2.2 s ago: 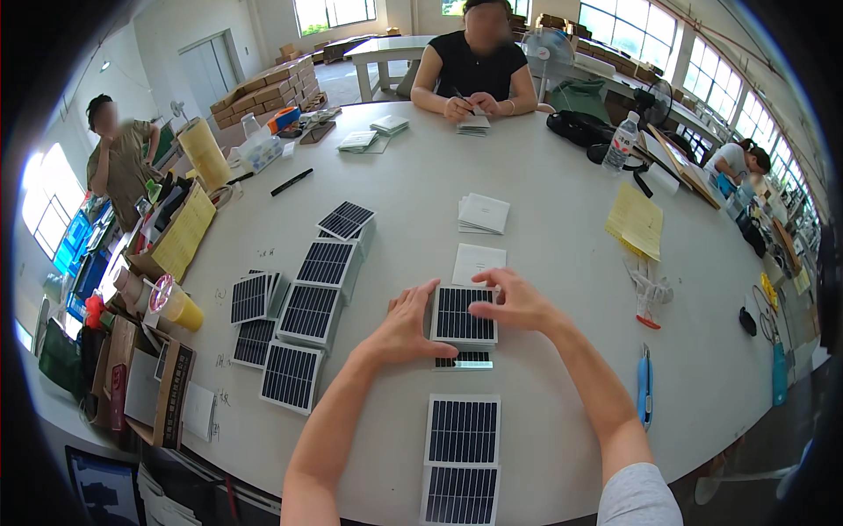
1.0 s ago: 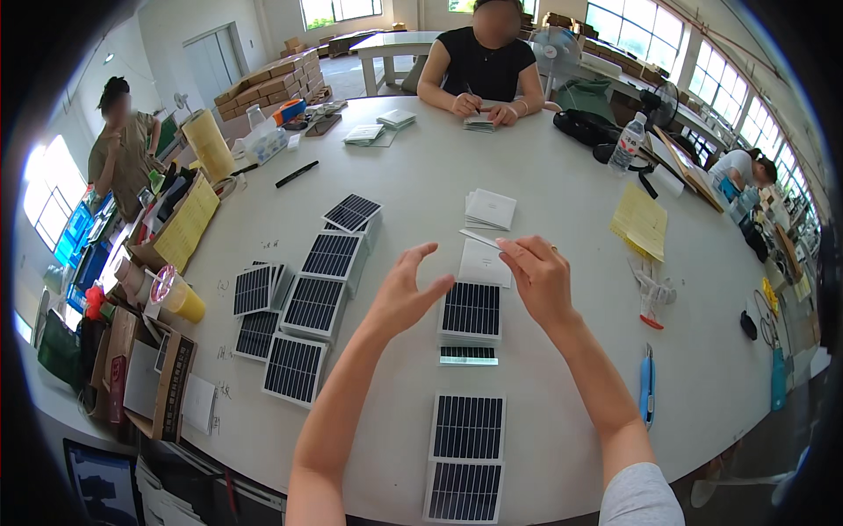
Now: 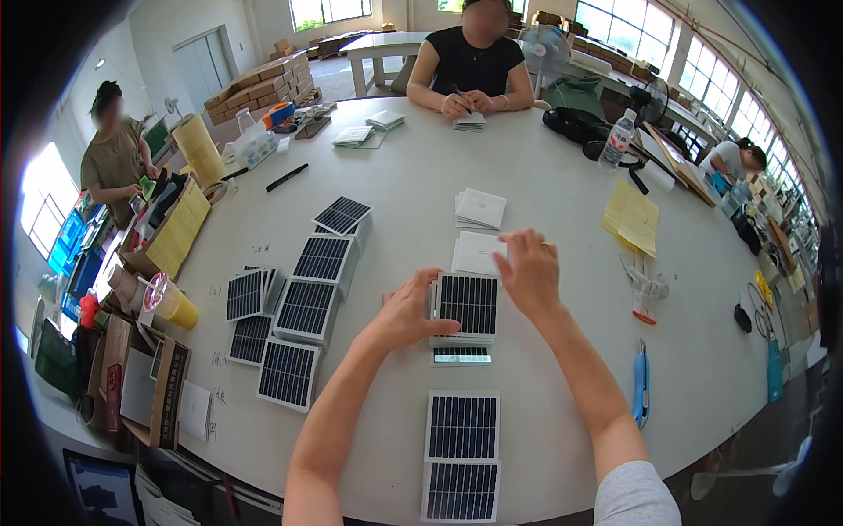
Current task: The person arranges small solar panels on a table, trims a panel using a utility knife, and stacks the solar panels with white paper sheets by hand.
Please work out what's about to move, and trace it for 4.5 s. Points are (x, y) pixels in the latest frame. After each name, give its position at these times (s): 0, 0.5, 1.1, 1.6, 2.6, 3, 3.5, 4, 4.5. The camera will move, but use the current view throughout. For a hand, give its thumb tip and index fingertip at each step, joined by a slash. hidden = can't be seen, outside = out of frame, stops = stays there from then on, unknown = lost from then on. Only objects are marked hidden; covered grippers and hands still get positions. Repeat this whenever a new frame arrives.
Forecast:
small solar panel: (466, 304) (480, 244) (477, 255) (477, 255) (477, 255) hidden hidden hidden hidden
small solar panel: hidden (461, 309) (461, 309) (461, 309) (464, 302) (475, 255) hidden hidden hidden
small solar panel: hidden hidden hidden hidden hidden (462, 309) (485, 239) (479, 249) (479, 249)
small solar panel: hidden hidden hidden hidden hidden hidden (459, 310) (461, 282) (457, 310)
left hand: (457, 331)/(436, 272) (439, 350)/(428, 272) (446, 346)/(434, 274) unknown
right hand: (490, 261)/(503, 242) (509, 246)/(509, 246) (503, 253)/(517, 224) (511, 251)/(517, 227) (484, 272)/(486, 279) (493, 271)/(495, 269) (501, 253)/(504, 250) (486, 261)/(486, 266) (473, 281)/(472, 284)

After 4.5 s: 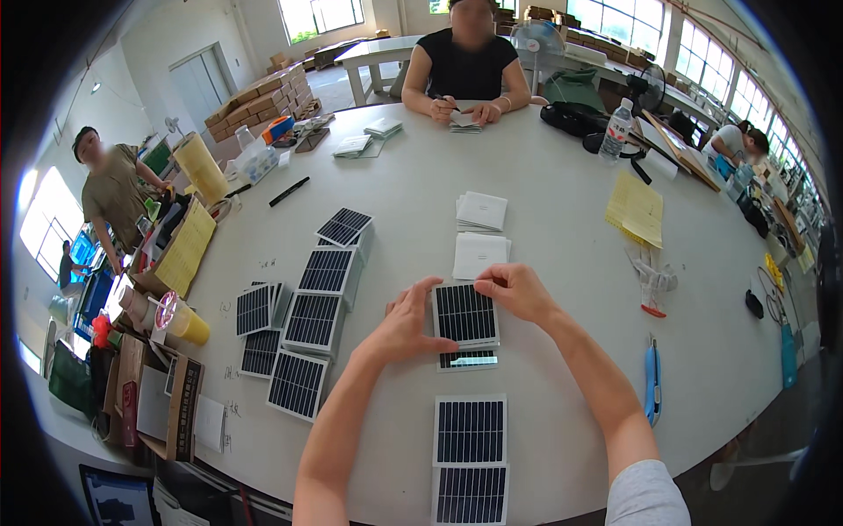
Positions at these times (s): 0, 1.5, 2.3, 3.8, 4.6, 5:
blue utility knife: (652, 380) (632, 334) (538, 272) (526, 376) (522, 389) (542, 321)
small solar panel: (465, 313) (461, 303) (464, 292) (478, 293) stops
left hand: (453, 349)/(437, 280) (462, 341)/(452, 270) (469, 336)/(461, 246) (482, 343)/(481, 246) stops
right hand: (479, 283)/(479, 286) (625, 351)/(638, 323) (537, 266)/(522, 261) (510, 382)/(532, 362) (510, 390)/(539, 371) (516, 326)/(528, 319)

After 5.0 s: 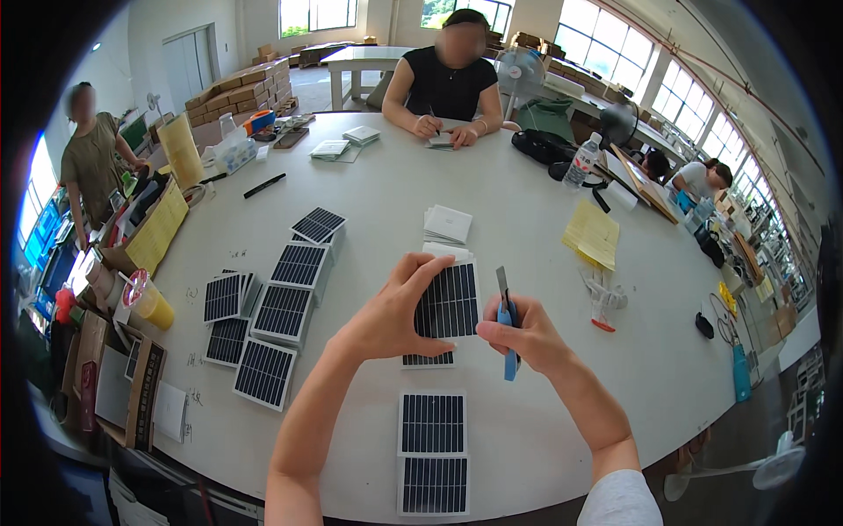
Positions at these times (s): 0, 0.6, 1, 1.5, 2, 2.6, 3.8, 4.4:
blue utility knife: (507, 323) (584, 333) stops
small solar panel: (447, 301) (445, 311) (437, 312) (443, 297) (431, 310) (433, 325) (448, 267) hidden
small solar panel: hidden hidden hidden hidden hidden hidden (435, 316) (447, 262)
left hand: (447, 347)/(453, 258) (445, 356)/(451, 274) (440, 358)/(453, 270) (476, 339)/(451, 252) (425, 294)/(413, 286) (418, 284)/(419, 291) (418, 337)/(411, 288) (414, 357)/(412, 293)
right hand: (481, 331)/(491, 326) (492, 320)/(468, 270) (468, 277)/(450, 268) (453, 278)/(446, 257) (449, 290)/(438, 272) (472, 267)/(437, 294) (452, 278)/(464, 283) (446, 300)/(451, 287)

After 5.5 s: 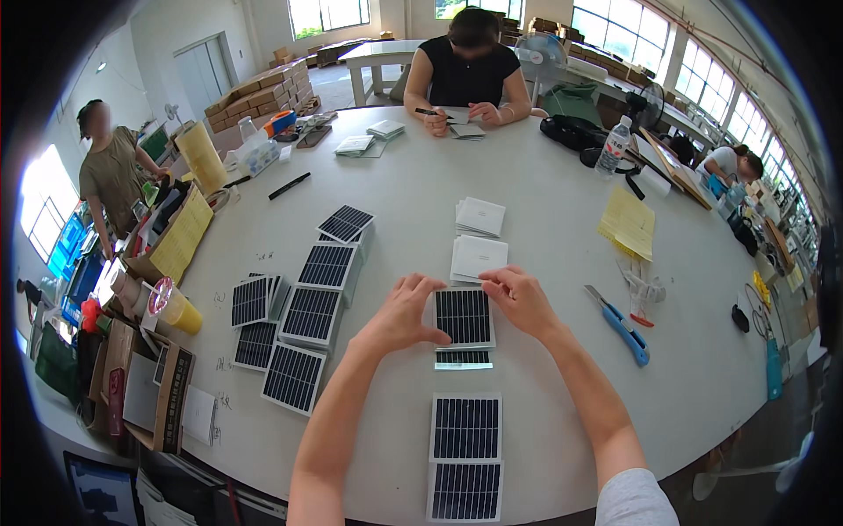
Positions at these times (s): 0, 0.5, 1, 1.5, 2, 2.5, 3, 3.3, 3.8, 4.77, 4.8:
small solar panel: (464, 317) (466, 316) (472, 294) (483, 300) (505, 257) (484, 255) (484, 255) (484, 255) hidden hidden hidden
small solar panel: hidden hidden (465, 329) (465, 329) (465, 329) (465, 321) (469, 298) (462, 277) (479, 256) stops
small solar panel: hidden hidden hidden hidden hidden hidden (465, 327) (465, 327) (465, 318) (472, 301) (471, 301)
left hand: (444, 345)/(443, 286) (438, 289)/(443, 282) (437, 278)/(424, 246) (404, 261)/(403, 256) (445, 284)/(430, 271) (453, 318)/(451, 292) (441, 278)/(443, 271) (416, 259)/(419, 254) (445, 331)/(439, 285) (439, 270)/(447, 270) (434, 267)/(447, 271)
right hand: (488, 285)/(487, 274) (485, 281)/(479, 288) (499, 263)/(491, 272) (508, 262)/(499, 271) (531, 249)/(528, 246) (449, 324)/(462, 272) (492, 281)/(489, 280) (491, 286)/(494, 279) (501, 271)/(499, 256) (468, 307)/(473, 297) (468, 308)/(472, 297)

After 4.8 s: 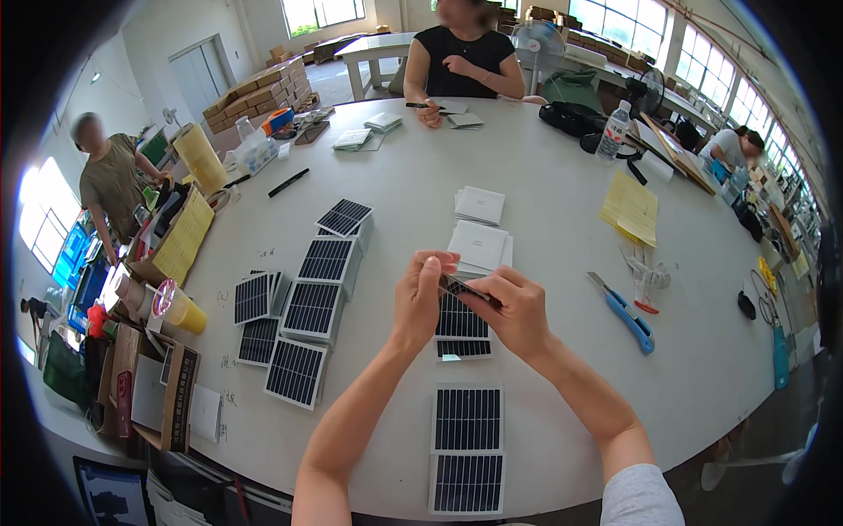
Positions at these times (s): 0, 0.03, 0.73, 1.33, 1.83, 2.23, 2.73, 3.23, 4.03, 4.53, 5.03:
small solar panel: (468, 291) (467, 290) (467, 283) (487, 234) (484, 240) (484, 240) hidden hidden hidden hidden hidden
small solar panel: (462, 318) (462, 318) (462, 318) (462, 318) (470, 301) (475, 298) (481, 255) (485, 242) (485, 242) hidden hidden
small solar panel: hidden hidden hidden hidden hidden (459, 322) (459, 322) (463, 311) (444, 302) (483, 243) (478, 243)
small solar panel: (464, 350) (464, 350) (464, 350) (464, 350) (464, 350) (464, 350) (464, 350) (464, 350) (464, 350) (463, 328) (471, 288)
left hand: (436, 260)/(445, 260) (430, 258)/(445, 262) (417, 254)/(452, 256) (455, 325)/(437, 278) (449, 278)/(447, 276) (433, 262)/(447, 268) (432, 256)/(423, 256) (447, 327)/(443, 276) (516, 335)/(509, 271) (441, 352)/(435, 303) (438, 266)/(455, 298)
right hand: (466, 297)/(471, 287) (466, 298)/(470, 286) (476, 291)/(479, 281) (506, 252)/(505, 236) (498, 258)/(500, 254) (487, 268)/(486, 273) (503, 263)/(497, 258) (483, 299)/(485, 281) (476, 285)/(471, 292) (498, 267)/(499, 254) (489, 264)/(484, 275)

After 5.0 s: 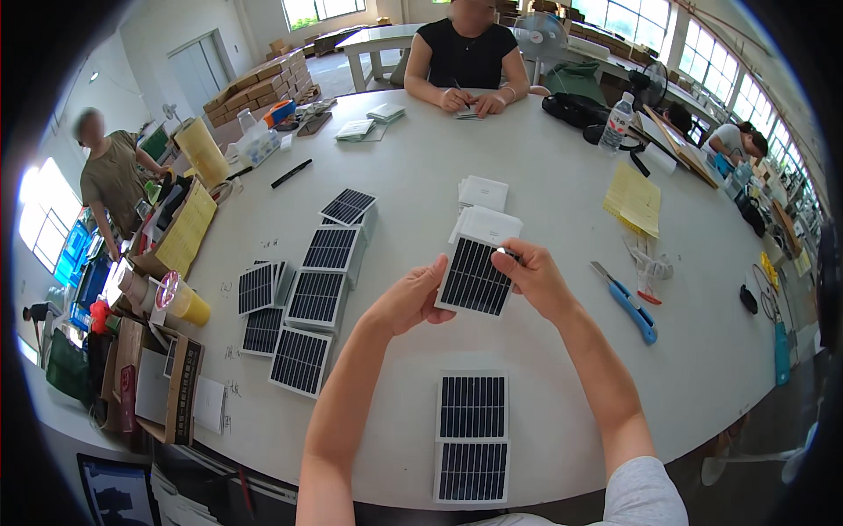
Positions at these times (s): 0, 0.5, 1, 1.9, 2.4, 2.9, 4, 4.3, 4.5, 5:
small solar panel: (476, 276) (510, 215) (483, 204) (491, 157) stops
pile of white-backed panels: (485, 230) (485, 230) (479, 214) (490, 165) stops
stack of solar panels: (473, 406) (473, 406) (473, 406) (469, 398) (473, 330) stops
small solar panel: hidden hidden hidden hidden (471, 324) (478, 312) (491, 255) hidden hidden hidden
small solar panel: hidden hidden hidden hidden hidden hidden (475, 317) (500, 251) (492, 256) hidden
small solar panel: hidden hidden hidden hidden hidden hidden hidden (478, 319) (476, 313) (491, 259)
left hand: (442, 255)/(460, 288) (454, 261)/(456, 258) (440, 278)/(438, 269) (443, 409)/(432, 360) (465, 348)/(445, 275) (469, 358)/(447, 279) (459, 365)/(444, 278) (458, 362)/(449, 280) (457, 360)/(442, 276) (456, 355)/(442, 285)
right hand: (494, 253)/(489, 265) (522, 225)/(519, 224) (475, 241)/(482, 204) (512, 379)/(495, 353) (455, 314)/(473, 268) (491, 313)/(493, 288) (497, 280)/(498, 280) (522, 255)/(522, 254) (498, 284)/(496, 284) (514, 259)/(507, 274)

